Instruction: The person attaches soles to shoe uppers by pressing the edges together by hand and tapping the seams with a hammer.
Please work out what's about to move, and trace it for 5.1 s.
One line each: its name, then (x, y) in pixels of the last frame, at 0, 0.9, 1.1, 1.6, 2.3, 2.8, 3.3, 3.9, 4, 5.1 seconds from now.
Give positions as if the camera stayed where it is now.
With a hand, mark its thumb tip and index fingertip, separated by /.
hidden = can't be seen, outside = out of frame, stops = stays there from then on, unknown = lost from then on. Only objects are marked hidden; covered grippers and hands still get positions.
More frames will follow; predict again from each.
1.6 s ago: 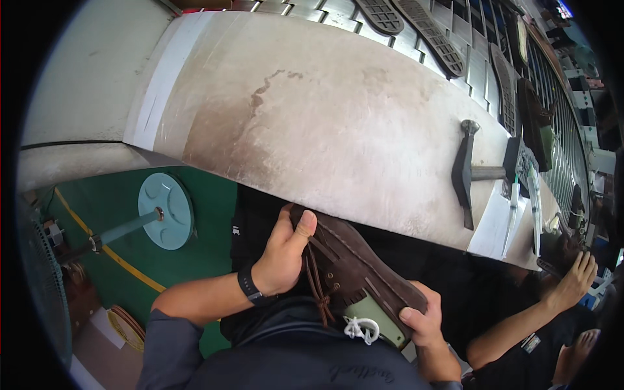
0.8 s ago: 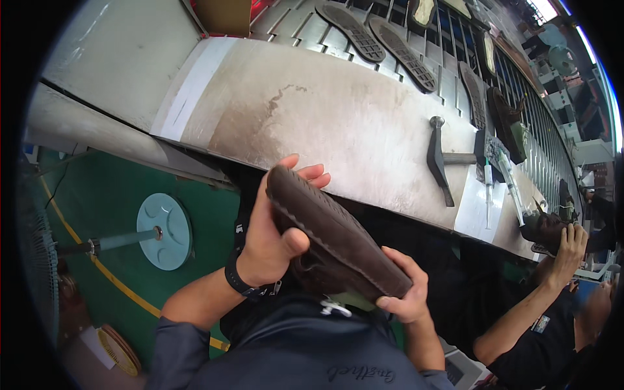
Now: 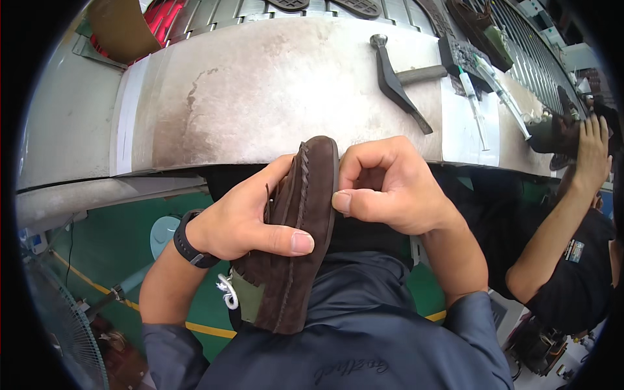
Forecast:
brown moccasin shoe on green last: (291, 239) (294, 233) (290, 230) (280, 228) (279, 222) (276, 222) (280, 220) (277, 219) (276, 222) (243, 168)
cobbler's hammer: (395, 81) (395, 81) (395, 81) (398, 91) (393, 200) (401, 182) (433, 148) (389, 197) (406, 208) (368, 75)
left hand: (311, 243)/(320, 163) (305, 239)/(323, 163) (308, 229)/(323, 160) (291, 198)/(296, 134) (301, 204)/(298, 135) (295, 201)/(298, 136) (302, 200)/(302, 137) (292, 189)/(296, 132) (293, 195)/(300, 138) (225, 158)/(194, 109)
right hand: (338, 203)/(348, 199) (334, 204)/(339, 198) (325, 193)/(334, 189) (413, 92)/(381, 66) (344, 206)/(329, 175) (357, 192)/(345, 158) (398, 148)/(397, 113) (337, 208)/(335, 170) (361, 218)/(368, 163) (306, 241)/(307, 150)

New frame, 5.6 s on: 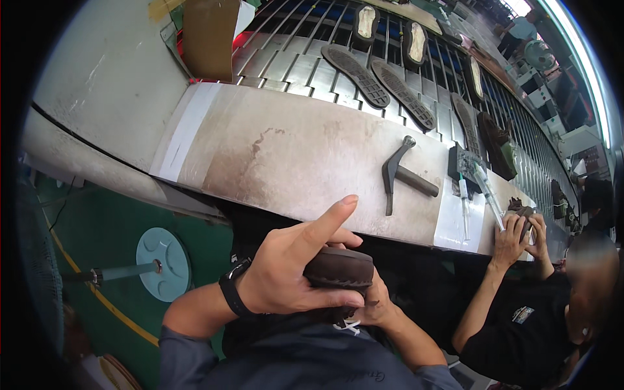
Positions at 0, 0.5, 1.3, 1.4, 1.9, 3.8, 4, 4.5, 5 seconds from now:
brown moccasin shoe on green last: (338, 273) (342, 259) (341, 270) (342, 270) (334, 274) (328, 278) (332, 276) (335, 269) (325, 72)
left hand: (358, 306)/(354, 192) (358, 238)/(346, 194) (307, 160)/(342, 180) (292, 157)/(340, 177) (292, 181)/(333, 181) (284, 235)/(304, 169) (290, 248)/(309, 179) (304, 241)/(304, 174) (288, 194)/(279, 170)
right hand: (331, 307)/(350, 255) (340, 317)/(349, 247) (384, 330)/(328, 274) (389, 326)/(338, 269) (389, 329)/(322, 288) (360, 330)/(314, 305) (370, 320)/(320, 292) (381, 306)/(322, 283) (333, 69)/(330, 75)

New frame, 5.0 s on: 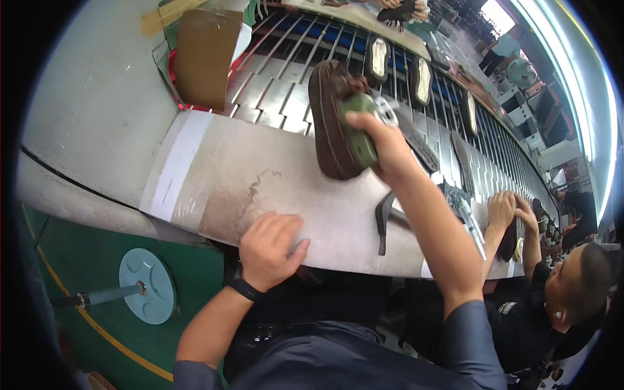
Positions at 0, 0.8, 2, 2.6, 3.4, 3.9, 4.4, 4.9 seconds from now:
brown moccasin shoe on green last: (341, 119) (334, 90) stops
brown lasted shoe upper: (470, 113) (470, 113) (470, 113) (378, 79) (228, 152) (251, 165) (280, 180) (288, 186)
dark brown rubber sole: (462, 162) (468, 160) (465, 107) (440, 54) (417, 217) (405, 229) (400, 238) (395, 248)
left hand: (301, 234)/(295, 212) (305, 242)/(298, 230) (287, 241)/(275, 236) (260, 157)/(265, 141) (176, 97)/(188, 62) (214, 89)/(227, 58) (250, 110)/(263, 77) (265, 117)/(277, 82)
right hand: (350, 117)/(343, 120) (467, 167)/(472, 164) (469, 128)/(482, 124) (378, 103)/(400, 101) (350, 215)/(350, 197) (351, 211)/(344, 199) (358, 208)/(348, 196) (359, 212)/(347, 209)

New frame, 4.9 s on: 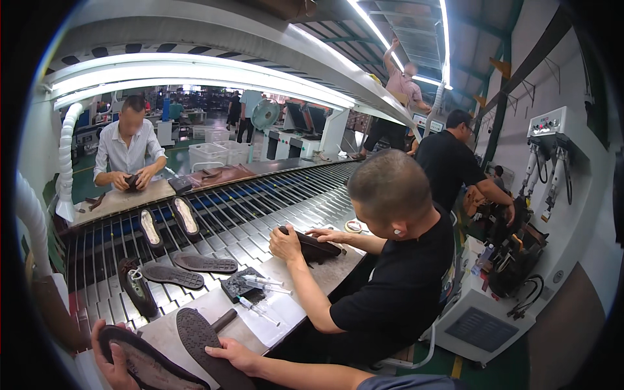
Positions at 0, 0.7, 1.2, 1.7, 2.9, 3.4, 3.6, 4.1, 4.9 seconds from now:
brown lasted shoe upper: (151, 363) (155, 374) (152, 367) (145, 370) (151, 370) (151, 366) (154, 372) (151, 367) outside
dark brown rubber sole: (209, 349) (211, 362) (188, 382) (171, 379) (164, 366) (159, 358) (158, 357) (154, 358) outside
left hand: (108, 337)/(99, 315) (115, 348)/(105, 323) (129, 350)/(136, 327) outside/(146, 341) (107, 326)/(134, 317) (102, 318)/(126, 306) (105, 315)/(130, 305) (91, 315)/(123, 301) unknown
right hand: (204, 345)/(201, 349) (210, 355)/(204, 359) outside/(188, 389) outside (183, 370)/(170, 367) (179, 364)/(165, 359) (179, 365)/(165, 359) (175, 364)/(159, 355) outside

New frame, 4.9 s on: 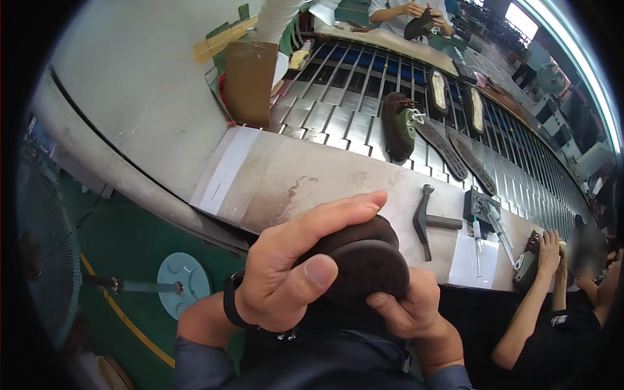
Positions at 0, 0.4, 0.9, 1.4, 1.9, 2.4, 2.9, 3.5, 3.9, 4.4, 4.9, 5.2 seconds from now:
brown lasted shoe upper: (359, 237) (335, 243) (321, 242) (302, 236) (285, 235) (280, 236) (311, 206) (307, 212) (304, 208) (314, 201) (315, 198) (283, 162)
dark brown rubber sole: (366, 273) (338, 279) (314, 283) (290, 278) (268, 269) (264, 271) (298, 251) (305, 244) (301, 241) (303, 242) (325, 231) (309, 204)
left hand: (333, 261)/(366, 201) (311, 288)/(331, 225) (280, 263)/(292, 231) (260, 244)/(267, 229) (237, 234)/(244, 220) (248, 245)/(238, 223) (279, 252)/(270, 233) (283, 246)/(278, 233) (280, 242)/(273, 233) (297, 214)/(283, 208) (335, 167)/(342, 133) (298, 167)/(290, 102)
right hand: (360, 294)/(366, 280) (341, 293)/(351, 285) (318, 299)/(337, 292) (298, 300)/(318, 294) (288, 290)/(305, 277) (281, 284)/(298, 278) (314, 250)/(328, 244) (320, 241)/(325, 232) (314, 238)/(319, 229) (320, 237)/(327, 226) (361, 232)/(381, 215) (306, 211)/(363, 186)

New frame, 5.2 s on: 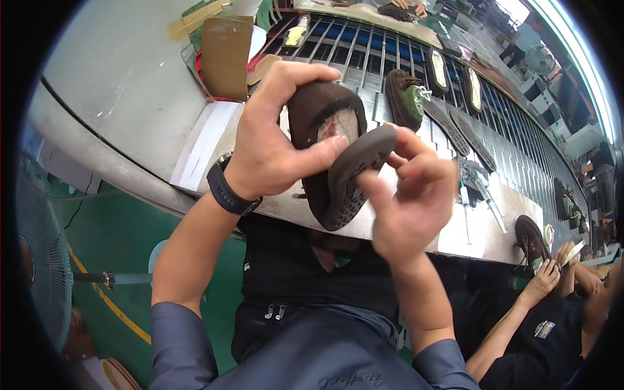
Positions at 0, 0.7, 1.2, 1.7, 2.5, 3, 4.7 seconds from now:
brown lasted shoe upper: (324, 132) (314, 148) (307, 147) (299, 153) (237, 191) (229, 183) (235, 141)
dark brown rubber sole: (356, 174) (344, 168) (335, 167) (323, 169) (245, 233) (238, 229) (253, 133)
left hand: (340, 136)/(332, 71) (339, 239)/(337, 90) (344, 228)/(329, 96) (341, 221)/(321, 101) (249, 248)/(239, 180) (230, 266)/(235, 169) (233, 172)/(239, 71)
right hand: (354, 180)/(409, 156) (317, 199)/(341, 164) (315, 201)/(334, 164) (306, 202)/(321, 172) (266, 234)/(274, 197) (260, 220)/(274, 184) (270, 156)/(245, 107)

